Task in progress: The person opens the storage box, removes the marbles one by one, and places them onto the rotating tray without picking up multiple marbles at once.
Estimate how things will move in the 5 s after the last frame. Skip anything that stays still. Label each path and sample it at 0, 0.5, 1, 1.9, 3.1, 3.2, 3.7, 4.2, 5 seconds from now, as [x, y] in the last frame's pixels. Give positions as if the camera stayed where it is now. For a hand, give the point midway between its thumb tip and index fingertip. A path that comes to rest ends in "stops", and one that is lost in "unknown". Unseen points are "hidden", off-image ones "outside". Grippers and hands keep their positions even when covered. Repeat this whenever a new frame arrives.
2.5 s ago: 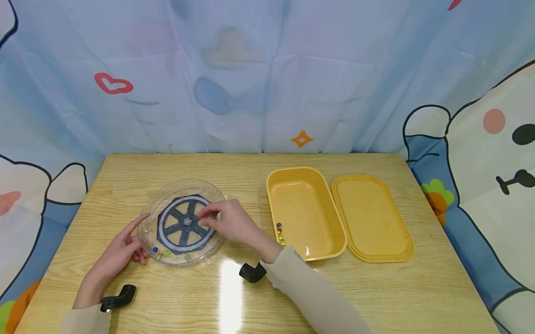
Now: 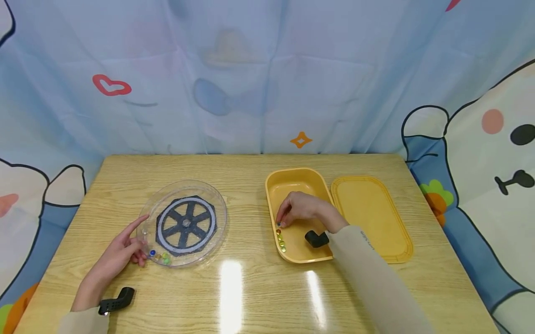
blue marble: [278, 225] [276, 205] [246, 206] [202, 230] [169, 262] stops
right hand: [294, 222] [291, 205] [262, 207] [218, 226] [257, 202] [266, 200] [289, 209] [294, 228] [295, 227]

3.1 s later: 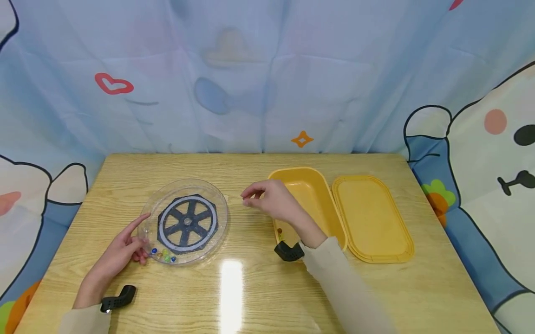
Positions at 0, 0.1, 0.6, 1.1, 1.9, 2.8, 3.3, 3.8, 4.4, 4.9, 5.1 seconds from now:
red marble: [279, 230] [279, 230] [279, 230] [279, 230] [280, 230] [258, 208] [218, 217] [198, 235] [176, 260] stops
right hand: [258, 201] [267, 199] [290, 208] [295, 228] [296, 226] [274, 208] [235, 218] [215, 236] [219, 232] [244, 217] [262, 210]

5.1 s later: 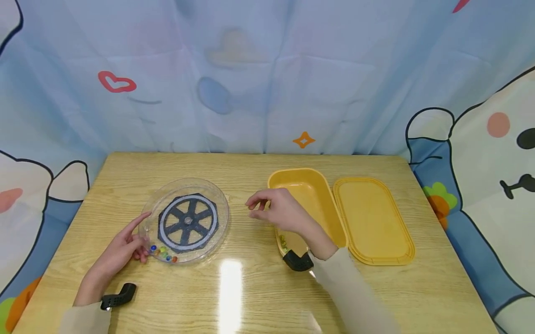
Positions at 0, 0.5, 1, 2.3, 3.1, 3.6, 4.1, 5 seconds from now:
yellow marble: [282, 238] [282, 238] [282, 238] [282, 212] [213, 219] [189, 248] [180, 259] [180, 259]
right hand: [263, 211] [292, 213] [297, 229] [296, 212] [229, 219] [207, 247] [233, 223] [297, 217]

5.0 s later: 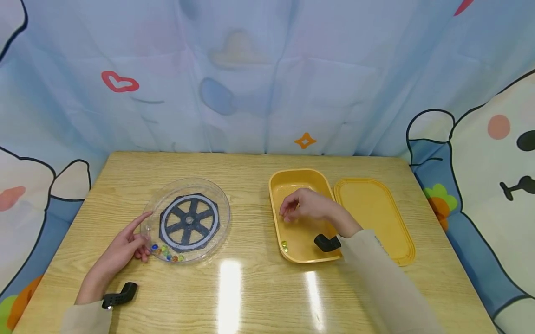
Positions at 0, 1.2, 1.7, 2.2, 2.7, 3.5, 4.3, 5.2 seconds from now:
yellow-green marble: [284, 244] [285, 241] [283, 214] [230, 209] [194, 250] stops
right hand: [298, 218] [299, 237] [295, 213] [247, 210] [226, 228] [281, 209] [303, 242] [301, 241]

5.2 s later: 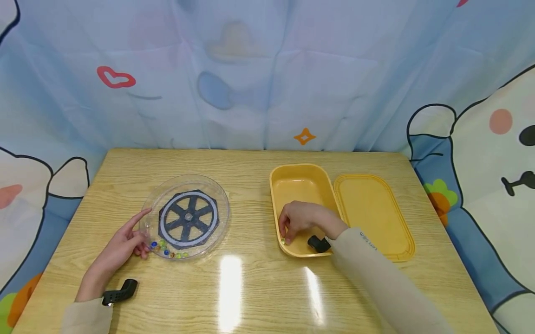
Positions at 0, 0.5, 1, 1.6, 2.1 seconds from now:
yellow-green marble: [284, 241] [285, 232] [287, 228] [285, 205] [241, 207]
right hand: [301, 238] [300, 230] [302, 226] [299, 203] [257, 207]

